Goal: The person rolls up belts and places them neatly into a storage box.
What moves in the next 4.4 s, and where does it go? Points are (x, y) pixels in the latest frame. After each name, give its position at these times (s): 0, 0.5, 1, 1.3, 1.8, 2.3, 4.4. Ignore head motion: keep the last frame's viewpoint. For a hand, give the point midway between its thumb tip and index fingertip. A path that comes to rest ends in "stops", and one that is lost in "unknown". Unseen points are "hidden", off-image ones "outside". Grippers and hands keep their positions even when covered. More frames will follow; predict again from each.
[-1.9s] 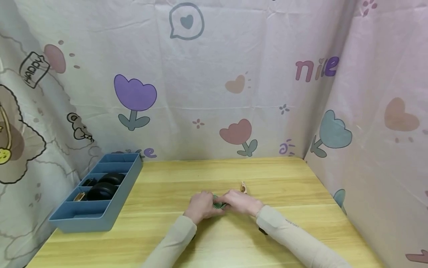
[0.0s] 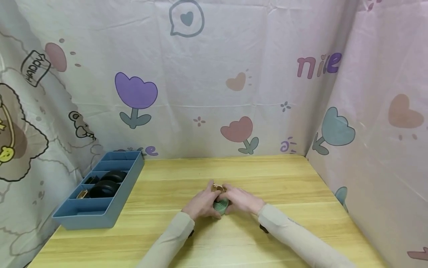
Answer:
green belt with gold buckle: (221, 203) (221, 205) (219, 202) (214, 193) (208, 193) (189, 188) (96, 204)
left hand: (218, 209) (218, 207) (216, 204) (211, 192) (208, 196) (191, 190) (87, 205)
right hand: (215, 210) (213, 214) (215, 213) (211, 204) (204, 201) (214, 182) (248, 175)

